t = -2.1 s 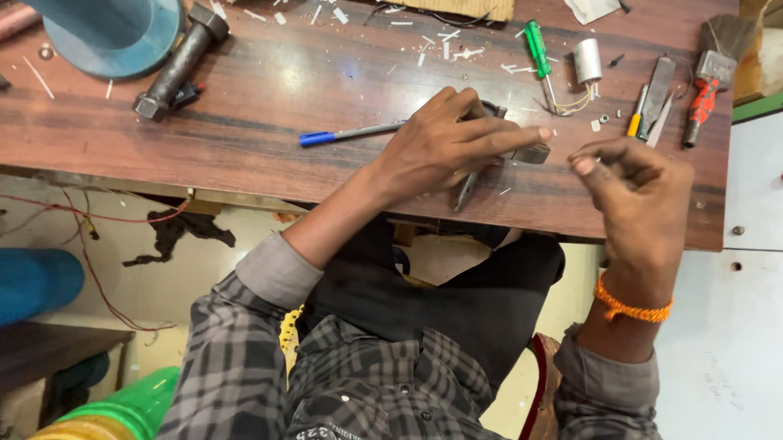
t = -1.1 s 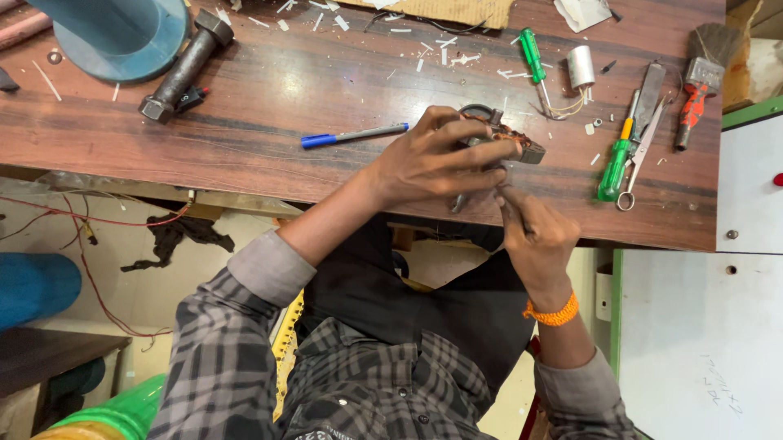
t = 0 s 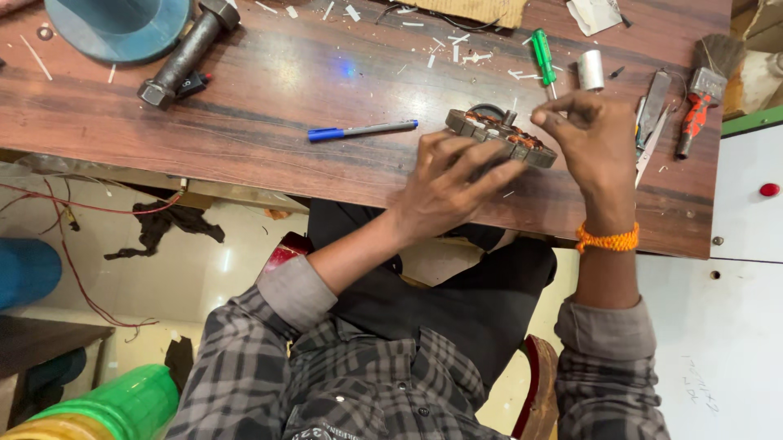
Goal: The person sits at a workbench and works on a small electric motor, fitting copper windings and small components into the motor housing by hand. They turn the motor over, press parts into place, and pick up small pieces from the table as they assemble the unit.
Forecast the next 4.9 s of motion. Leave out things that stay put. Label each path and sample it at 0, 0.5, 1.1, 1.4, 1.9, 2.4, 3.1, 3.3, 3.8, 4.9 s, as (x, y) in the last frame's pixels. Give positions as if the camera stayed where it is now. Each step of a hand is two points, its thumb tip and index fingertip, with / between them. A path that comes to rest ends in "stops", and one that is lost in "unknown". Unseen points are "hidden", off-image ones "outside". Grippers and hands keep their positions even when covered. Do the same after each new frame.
thin copper wire: (530, 117) (529, 183) (511, 209) (524, 191) (546, 159) (569, 125) (486, 207) (496, 183) (526, 108) (494, 193)
left hand: (499, 191)/(517, 161) (496, 166)/(535, 116) (493, 189)/(501, 172) (482, 175)/(487, 167) (491, 158)/(477, 162) (499, 162)/(540, 120) (483, 177)/(498, 172) (488, 178)/(494, 170) (501, 163)/(497, 160) (492, 160)/(536, 114)
right hand: (538, 116)/(543, 110) (541, 195)/(543, 186) (518, 218)/(525, 210) (555, 210)/(568, 192) (536, 107)/(544, 105) (580, 131)/(582, 130) (488, 215)/(492, 213) (521, 238)/(528, 228) (537, 107)/(541, 103) (499, 201)/(501, 195)

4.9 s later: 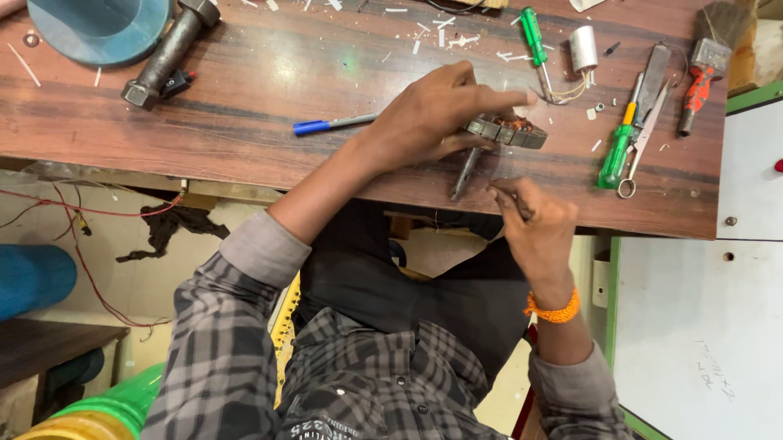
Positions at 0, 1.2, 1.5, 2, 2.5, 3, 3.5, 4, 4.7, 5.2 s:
motor stator with copper windings and shaft: (499, 130) (493, 121) (503, 131) (498, 126) (492, 119) (487, 116) (493, 120) (498, 132) (491, 118) (485, 117)
thin copper wire: (492, 181) (518, 88) (562, 121) (499, 159) (508, 137) (519, 108) (535, 106) (521, 170) (486, 192) (515, 161)
left hand: (487, 148)/(528, 97) (485, 158)/(492, 141) (492, 130)/(542, 101) (482, 135)/(530, 80) (477, 156)/(485, 149) (481, 147)/(479, 144) (487, 135)/(482, 124) (491, 152)/(525, 85) (484, 168)/(490, 158) (482, 155)/(474, 151)
right hand: (496, 189)/(499, 183) (523, 87)/(527, 80) (572, 127)/(568, 120) (503, 174)/(501, 167) (507, 214)/(511, 198) (530, 114)/(532, 113) (544, 108)/(545, 107) (531, 177)/(534, 171) (491, 199)/(493, 193) (526, 143)/(532, 137)

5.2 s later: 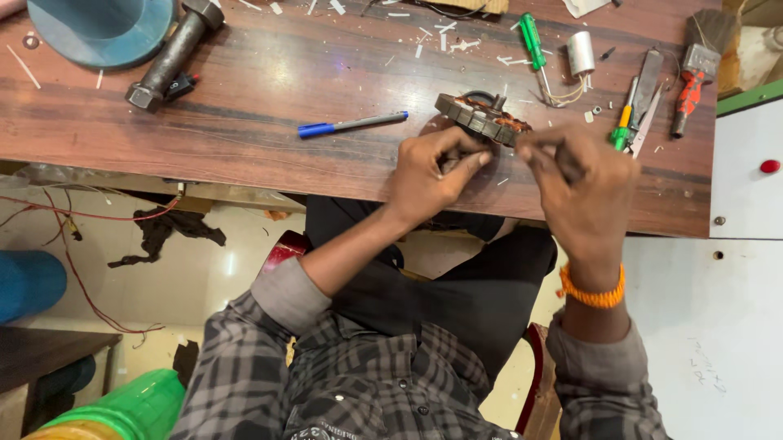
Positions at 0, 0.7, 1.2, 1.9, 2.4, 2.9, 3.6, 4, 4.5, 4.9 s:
motor stator with copper windings and shaft: (485, 121) (501, 131) (499, 139) (484, 122) (498, 126) (497, 134) (497, 128) stops
thin copper wire: (513, 164) (558, 116) (541, 129) (513, 149) (524, 110) (526, 167) (488, 203) (503, 163) (527, 104) (524, 99)
left hand: (481, 159)/(474, 155) (502, 156)/(555, 124) (485, 159)/(522, 123) (492, 167)/(482, 164) (495, 154)/(487, 150) (491, 154)/(527, 93) (487, 173)/(503, 163) (480, 172)/(489, 161) (499, 161)/(491, 161) (491, 147)/(481, 144)
right hand: (525, 147)/(532, 141) (562, 117)/(563, 115) (494, 181)/(499, 179) (520, 152)/(533, 155) (532, 108)/(537, 105) (539, 173)/(547, 168) (492, 207)/(494, 201) (529, 180)/(532, 174) (533, 108)/(535, 100) (529, 99)/(534, 94)

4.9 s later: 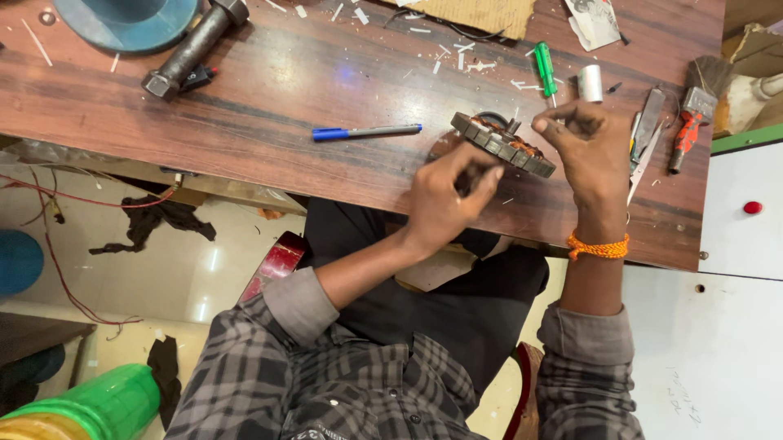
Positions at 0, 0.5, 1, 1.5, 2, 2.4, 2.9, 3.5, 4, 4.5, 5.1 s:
motor stator with copper windings and shaft: (503, 144) (504, 155) (499, 157) (483, 153) (484, 171) (496, 168) (487, 154) stops
thin copper wire: (531, 123) (539, 180) (496, 186) hidden hidden hidden hidden hidden (485, 238) (521, 213) (514, 122)
left hand: (498, 167)/(490, 162) (493, 168)/(531, 115) (483, 162)/(515, 138) (467, 176)/(508, 142) (465, 186)/(491, 161) (478, 202)/(506, 171) (525, 385)/(552, 389) (482, 354)/(508, 354) (456, 211)/(492, 203) (479, 202)/(483, 190) (480, 175)/(478, 175)
right hand: (536, 123)/(542, 119) (552, 187)/(552, 182) (496, 195)/(498, 192) (471, 194)/(474, 185) (472, 219)/(470, 209) (472, 225)/(470, 211) (465, 213)/(463, 197) (460, 212)/(464, 199) (493, 250)/(495, 235) (529, 218)/(534, 211) (521, 127)/(523, 121)

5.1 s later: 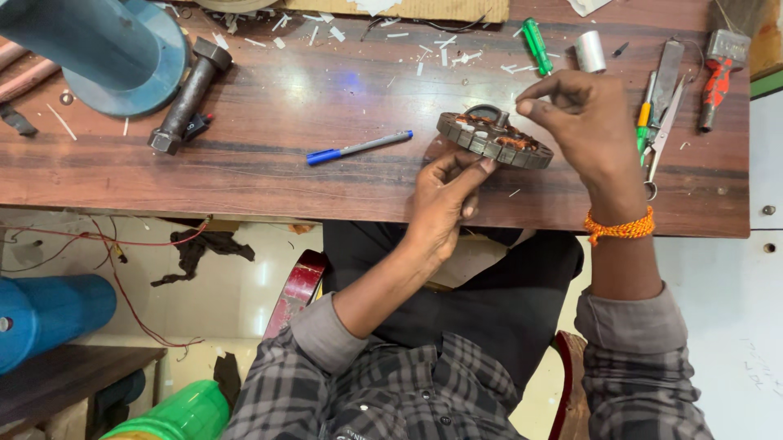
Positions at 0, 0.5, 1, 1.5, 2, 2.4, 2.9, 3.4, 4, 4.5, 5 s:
thin copper wire: (515, 104) (575, 145) (490, 199) (529, 209) (515, 105) (565, 126) (497, 186) (504, 209) (514, 114) (562, 126) (504, 193)
left hand: (487, 165)/(485, 165) (497, 170)/(536, 121) (478, 195)/(513, 175) (476, 192)/(487, 179) (492, 163)/(488, 167) (509, 180)/(528, 146) (492, 175)/(519, 140) (493, 195)/(502, 181) (490, 160)/(489, 155) (514, 175)/(538, 141) (495, 169)/(521, 124)
right hand: (523, 107)/(525, 101) (584, 148)/(580, 142) (493, 200)/(500, 198) (536, 214)/(543, 208) (528, 105)/(531, 98) (568, 128)/(573, 126) (503, 190)/(511, 188) (512, 216)/(513, 207) (524, 116)/(533, 109) (564, 127)/(567, 125) (520, 196)/(521, 189)

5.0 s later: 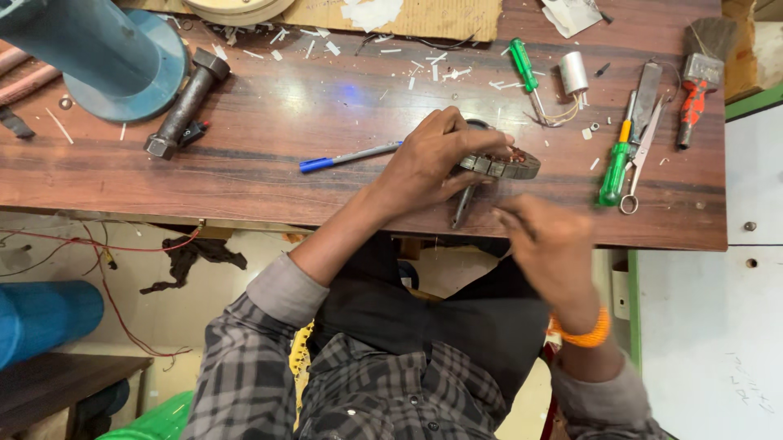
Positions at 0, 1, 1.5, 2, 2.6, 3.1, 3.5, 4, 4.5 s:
motor stator with copper windings and shaft: (493, 163) (481, 145) (491, 150) (496, 162) (498, 161) (498, 158) (497, 158) (490, 152) (482, 146)
thin copper wire: (494, 205) (515, 146) (524, 119) (536, 187) (518, 186) (515, 190) (500, 184) (484, 205) (508, 160)
left hand: (485, 181)/(509, 139) (482, 181)/(482, 172) (492, 182)/(484, 173) (492, 182)/(511, 134) (486, 180)/(513, 135) (487, 178)/(508, 139) (485, 176)/(507, 141) (470, 200)/(481, 188) (476, 180)/(467, 172)
right hand: (509, 208)/(511, 201) (514, 168)/(521, 160) (529, 121)/(531, 116) (553, 191)/(552, 183) (533, 197)/(532, 189) (527, 202)/(527, 195) (514, 202)/(504, 193) (491, 218)/(487, 205) (513, 168)/(519, 164)

